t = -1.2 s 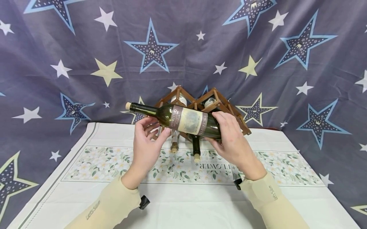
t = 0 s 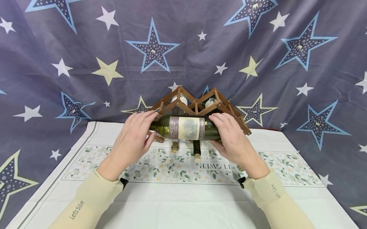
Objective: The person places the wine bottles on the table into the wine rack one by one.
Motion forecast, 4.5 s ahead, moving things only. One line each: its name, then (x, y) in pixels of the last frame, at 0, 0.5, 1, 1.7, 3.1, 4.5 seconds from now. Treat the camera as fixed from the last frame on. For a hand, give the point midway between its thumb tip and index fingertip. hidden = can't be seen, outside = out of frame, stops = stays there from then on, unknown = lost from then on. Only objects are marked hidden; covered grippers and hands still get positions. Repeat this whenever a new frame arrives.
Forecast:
green wine bottle with cream and mauve label: (181, 128) (180, 130) (177, 129) (166, 126) (136, 139) (137, 144)
left hand: (152, 122) (153, 127) (150, 131) (139, 132) (111, 152) (113, 162)
right hand: (205, 128) (204, 128) (203, 126) (214, 123) (238, 132) (243, 139)

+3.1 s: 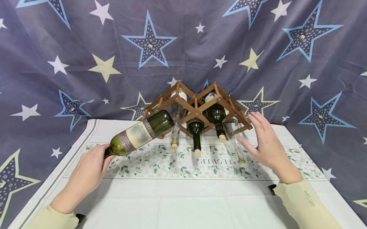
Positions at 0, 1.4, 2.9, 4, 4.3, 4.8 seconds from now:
green wine bottle with cream and mauve label: (135, 137) (136, 142) (149, 141) (156, 133) (157, 131) (158, 128)
left hand: (109, 150) (112, 160) (133, 166) (147, 151) (149, 146) (151, 140)
right hand: (238, 127) (243, 135) (240, 140) stops

